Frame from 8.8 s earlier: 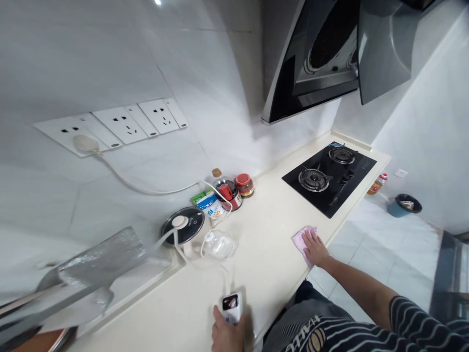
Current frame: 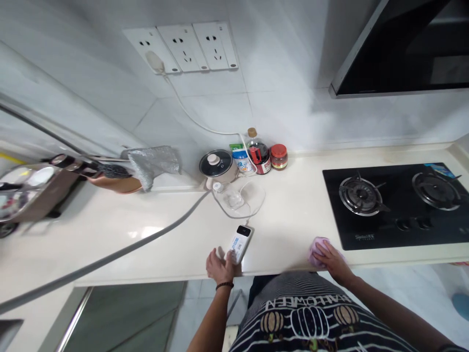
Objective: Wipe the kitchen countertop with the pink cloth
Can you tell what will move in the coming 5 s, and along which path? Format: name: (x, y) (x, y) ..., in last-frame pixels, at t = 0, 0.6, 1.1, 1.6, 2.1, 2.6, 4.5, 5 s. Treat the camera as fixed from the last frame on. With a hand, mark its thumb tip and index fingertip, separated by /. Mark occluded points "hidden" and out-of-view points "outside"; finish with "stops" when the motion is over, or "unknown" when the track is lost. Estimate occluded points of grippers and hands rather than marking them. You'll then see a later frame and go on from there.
pink cloth: (320, 250) (271, 253) (322, 237) (313, 239) (305, 242) hidden (315, 233) (305, 210)
white power bank: (240, 244) (238, 242) (171, 247) (170, 238) (170, 244) stops
left hand: (226, 251)/(215, 246) (241, 248)/(231, 237) (184, 247)/(169, 246) (182, 239)/(167, 240) (199, 235)/(185, 227) (238, 200)/(225, 186) (206, 249)/(202, 239) (206, 253)/(205, 245)
right hand: (328, 262)/(313, 255) (277, 264)/(267, 260) (316, 249)/(311, 236) unknown

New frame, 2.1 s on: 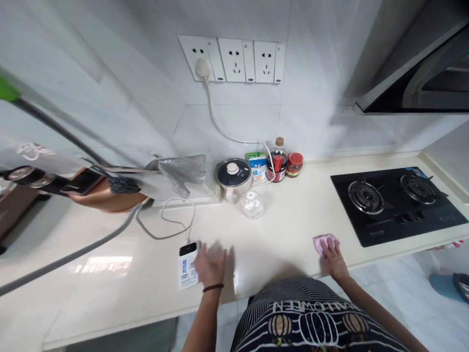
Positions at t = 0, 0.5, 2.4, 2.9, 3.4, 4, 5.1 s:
pink cloth: (325, 243) hidden (334, 234) (321, 212) (269, 192) (325, 204) hidden
left hand: (223, 249)/(205, 242) (261, 208)/(246, 194) (233, 264)/(225, 254) (231, 268)/(227, 260) (229, 270)/(227, 261) (230, 269)/(227, 260) (236, 270)/(236, 257)

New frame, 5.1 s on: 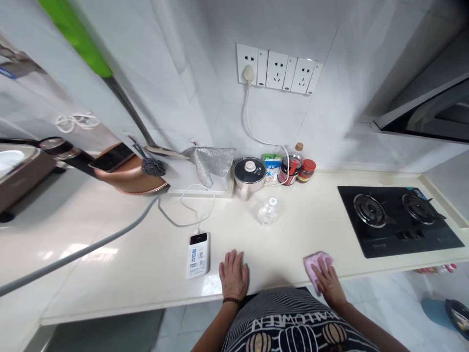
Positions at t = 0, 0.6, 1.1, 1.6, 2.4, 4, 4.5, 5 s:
pink cloth: hidden (299, 253) (327, 250) (275, 250) (236, 217) (325, 253) (309, 246) (293, 238)
clear plastic bottle: (268, 210) (268, 210) (268, 210) (268, 210) (268, 210) (268, 243) (276, 212) (257, 205)
left hand: (242, 266)/(242, 253) (241, 263)/(238, 253) (241, 263)/(238, 252) (241, 266)/(238, 254) (188, 303)/(181, 326) (271, 247)/(278, 234) (274, 226)/(271, 205) (261, 217)/(245, 197)

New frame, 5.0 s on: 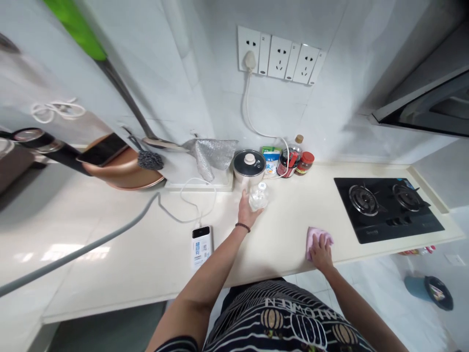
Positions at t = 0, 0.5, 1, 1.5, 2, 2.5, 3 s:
pink cloth: (293, 228) (278, 222) (258, 242) (225, 206) (238, 228) (288, 232) (248, 258)
left hand: (262, 209)/(245, 190) (225, 260)/(224, 258) (162, 277)/(162, 275) (167, 271)/(164, 264) (169, 271)/(165, 262) (172, 269)/(167, 260) (179, 265)/(168, 259)

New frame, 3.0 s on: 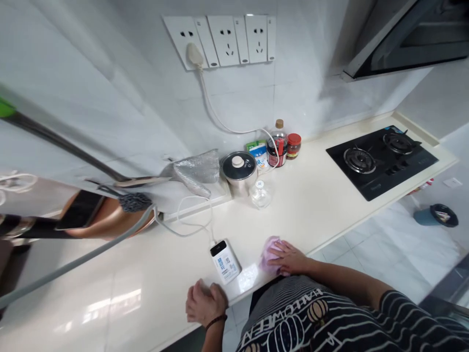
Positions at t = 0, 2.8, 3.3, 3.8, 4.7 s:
pink cloth: (272, 251) (339, 185) (307, 208) (284, 237) (293, 220)
right hand: (281, 272)/(268, 264) (335, 191)/(337, 183) (303, 217)/(302, 206) (287, 251)/(278, 241) (297, 228)/(293, 223)

